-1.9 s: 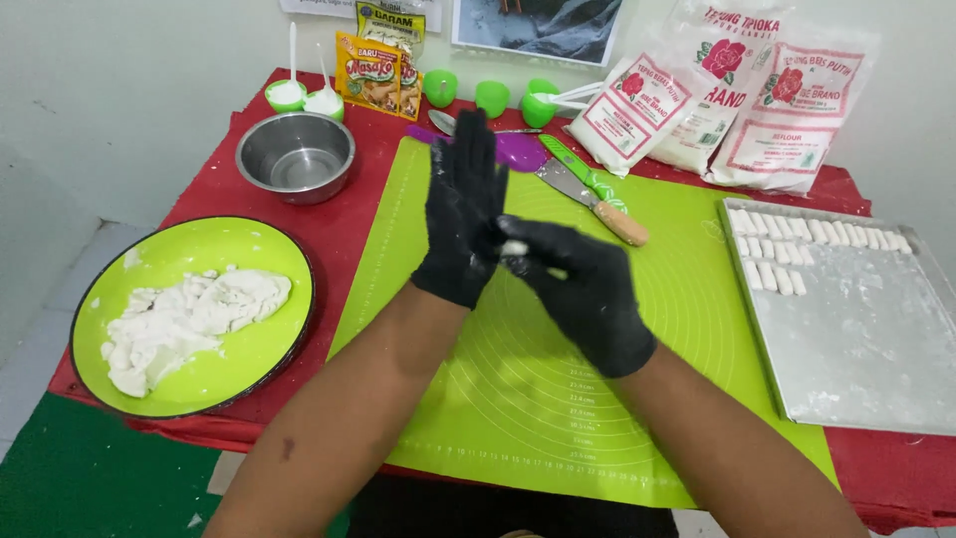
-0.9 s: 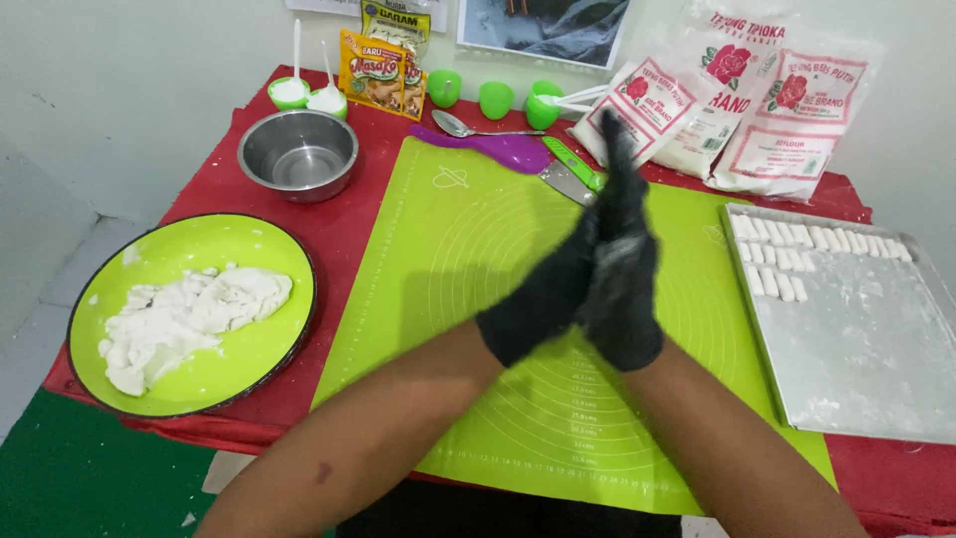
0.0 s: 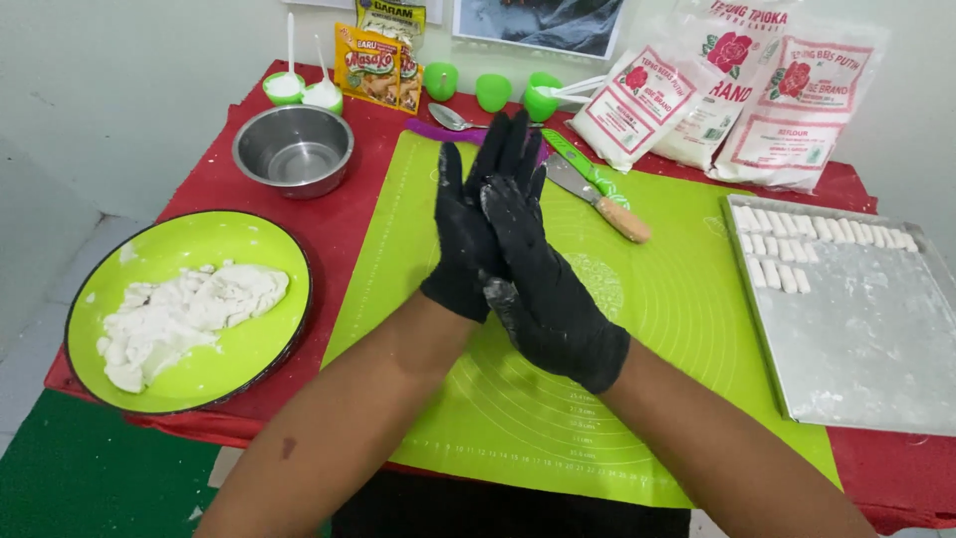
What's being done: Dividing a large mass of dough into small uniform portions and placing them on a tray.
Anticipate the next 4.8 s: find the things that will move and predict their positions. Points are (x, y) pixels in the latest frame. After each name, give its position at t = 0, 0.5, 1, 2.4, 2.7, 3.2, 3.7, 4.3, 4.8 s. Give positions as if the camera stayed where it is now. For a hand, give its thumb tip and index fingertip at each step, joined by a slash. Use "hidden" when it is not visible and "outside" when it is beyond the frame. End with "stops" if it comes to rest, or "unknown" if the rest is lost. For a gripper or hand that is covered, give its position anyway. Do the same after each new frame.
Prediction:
small white dough piece: hidden hidden hidden (554, 245) (583, 203) (603, 202) hidden hidden hidden
left hand: (447, 145)/(504, 117) (522, 130)/(600, 146) (536, 162)/(590, 150) (484, 133)/(555, 113) (542, 163)/(588, 163) (600, 201)/(600, 173) (501, 149)/(567, 125) (449, 148)/(490, 119) (496, 167)/(545, 148)
right hand: (488, 282)/(486, 199) (543, 217)/(534, 193) (527, 259)/(516, 169) (525, 263)/(546, 216) (572, 208)/(586, 173) (587, 210)/(605, 179) (524, 262)/(529, 197) (498, 271)/(483, 214) (521, 259)/(511, 198)

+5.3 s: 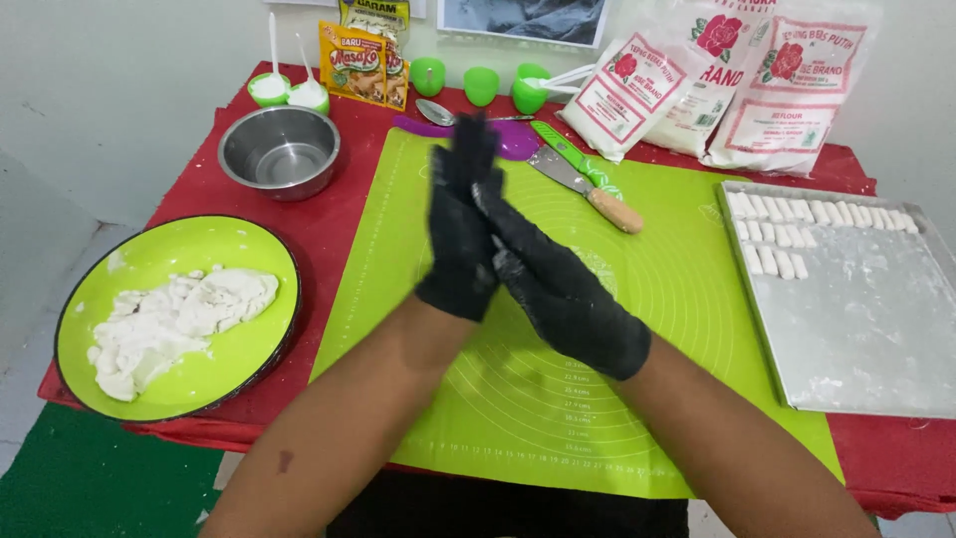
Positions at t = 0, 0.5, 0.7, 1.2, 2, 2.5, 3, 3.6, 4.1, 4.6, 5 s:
small white dough piece: hidden (581, 229) (577, 246) (568, 253) (551, 271) (557, 252) (559, 257) (555, 270) (554, 272) (556, 270) (552, 263)
left hand: (446, 144)/(470, 118) (456, 122)/(484, 86) (472, 124)/(501, 95) (487, 130)/(506, 99) (534, 194)/(534, 169) (516, 225)/(516, 201) stops
right hand: (496, 253)/(479, 200) (570, 236)/(555, 217) (564, 264)/(552, 239) (554, 271)/(545, 237) (576, 259)/(555, 238) (558, 264)/(541, 238) (555, 271)/(539, 242) (558, 280)/(542, 235) (555, 277)/(535, 252) (556, 277)/(536, 242) (549, 275)/(530, 249)

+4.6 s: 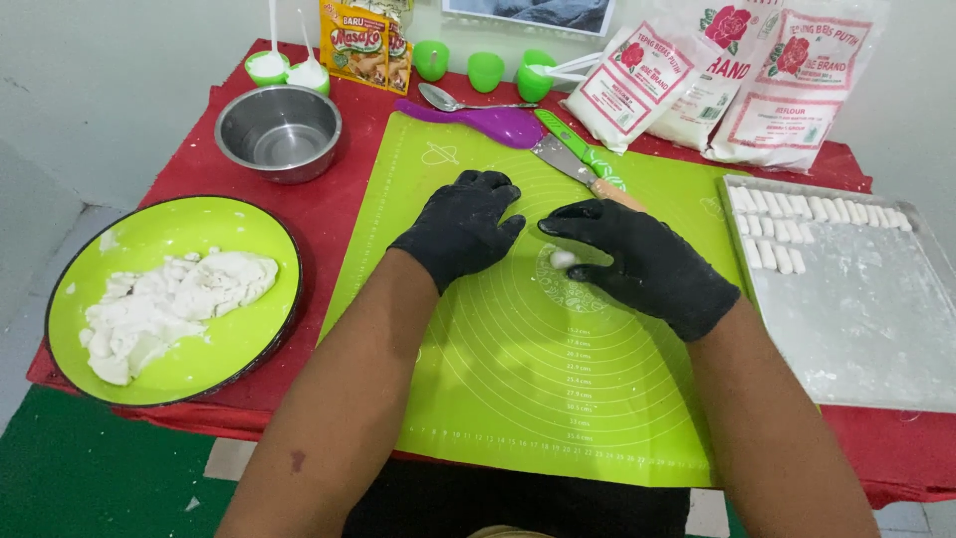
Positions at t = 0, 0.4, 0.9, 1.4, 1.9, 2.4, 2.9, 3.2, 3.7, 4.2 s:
small white dough piece: (562, 260) (559, 253) (557, 257) (578, 291) (554, 256) (533, 226) (566, 281) (588, 297) hidden hidden
left hand: (524, 215)/(518, 190) (524, 215)/(520, 190) (521, 213)/(517, 188) (514, 215)/(516, 191) (506, 196)/(514, 171) (474, 115)/(466, 79) (506, 222)/(513, 184) (507, 224)/(503, 179) (467, 196)/(459, 141) (458, 207)/(462, 162)
right hand: (562, 268)/(542, 231) (555, 265)/(537, 238) (555, 265)/(527, 225) (603, 352)/(572, 295) (541, 326)/(528, 258) (480, 148)/(476, 121) (590, 359)/(555, 293) (616, 361)/(597, 283) (472, 198)/(445, 158) (529, 297)/(508, 230)

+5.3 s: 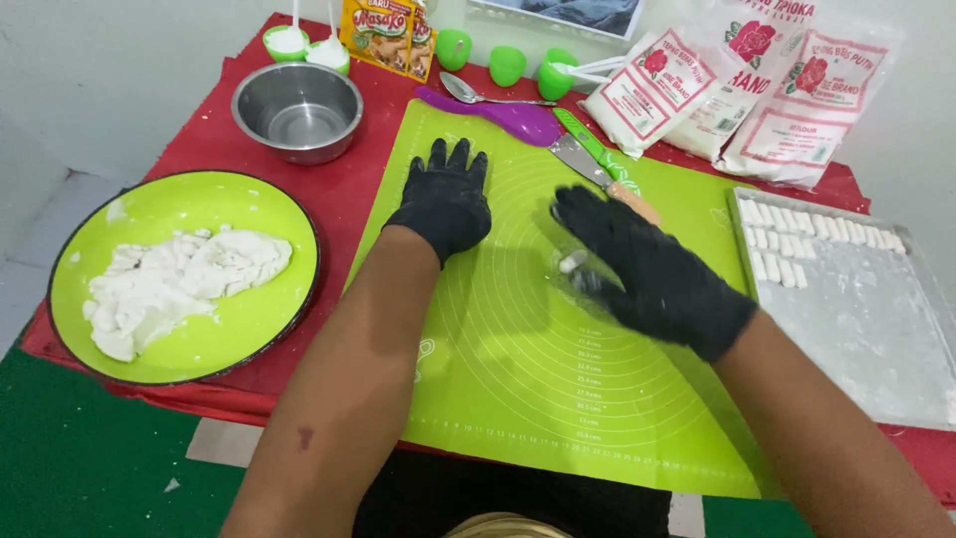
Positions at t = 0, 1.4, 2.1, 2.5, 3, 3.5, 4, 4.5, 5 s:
small white dough piece: (572, 262) hidden hidden (579, 277) (598, 292) (618, 308) (601, 307) stops
right hand: (571, 279)/(552, 211) (498, 247)/(484, 187) (548, 310)/(532, 235) (609, 353)/(580, 290) (585, 360)/(562, 285) (652, 397)/(635, 321) (623, 382)/(608, 298) (615, 307)/(614, 282) (610, 307)/(604, 287)

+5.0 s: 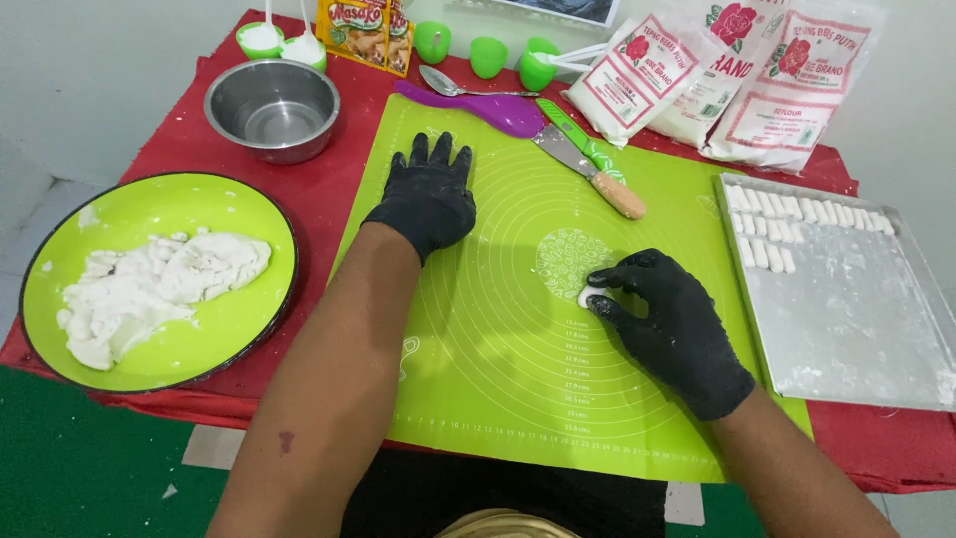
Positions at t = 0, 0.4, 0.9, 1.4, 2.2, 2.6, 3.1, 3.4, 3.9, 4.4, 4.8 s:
small white dough piece: (592, 296) (592, 296) (589, 299) (591, 297) (600, 317) (567, 279) (528, 234) (541, 265) hidden hidden hidden
left hand: (466, 192)/(465, 152) (466, 193)/(465, 153) (466, 193)/(466, 152) (467, 193)/(465, 153) (467, 192)/(465, 148) (468, 193)/(465, 152) (456, 187)/(454, 147) (457, 190)/(454, 148) (457, 189)/(455, 148) (446, 167)/(439, 120) (448, 190)/(450, 140)
right hand: (594, 298)/(587, 278) (595, 299)/(588, 279) (604, 301)/(574, 273) (602, 312)/(576, 276) (613, 389)/(596, 314) (520, 283)/(499, 223) (512, 186)/(479, 151) (567, 333)/(538, 263) (559, 358)/(539, 277) (446, 167)/(419, 134) (507, 291)/(483, 228)

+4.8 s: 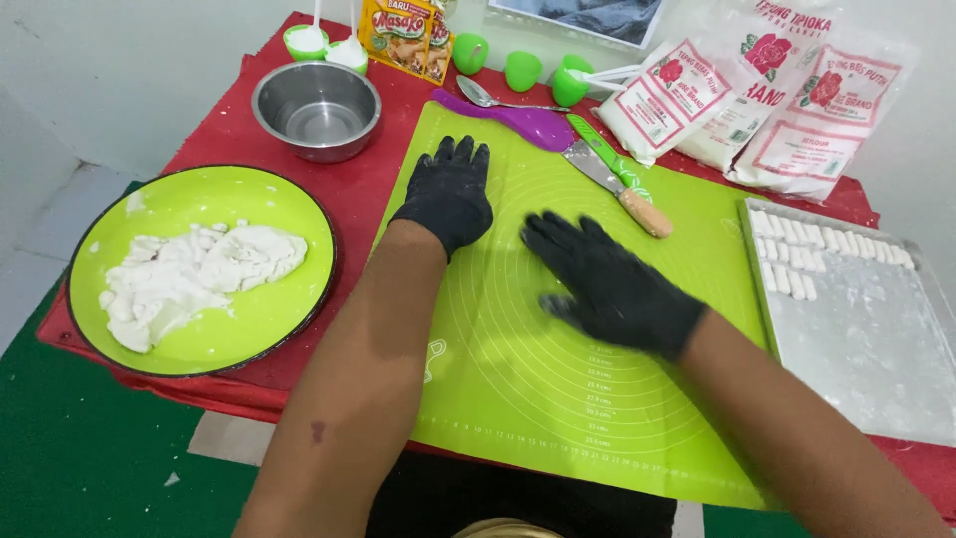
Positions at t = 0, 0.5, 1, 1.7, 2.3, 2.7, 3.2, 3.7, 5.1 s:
small white dough piece: hidden (599, 295) (575, 279) (544, 258) (543, 257) (542, 257) (541, 256) (573, 282) hidden
left hand: (478, 196)/(482, 149) (479, 202)/(483, 150) (474, 187)/(478, 137) (470, 192)/(476, 138) (470, 194)/(477, 140) (468, 163)/(463, 127) (469, 182)/(472, 132) (468, 184)/(473, 141) (473, 187)/(476, 144)
right hand: (539, 299)/(518, 235) (630, 389)/(619, 305) (495, 227)/(474, 180) (571, 328)/(543, 265) (547, 328)/(526, 252) (479, 187)/(456, 155) (556, 339)/(539, 255) (591, 380)/(576, 290) (502, 251)/(484, 195)

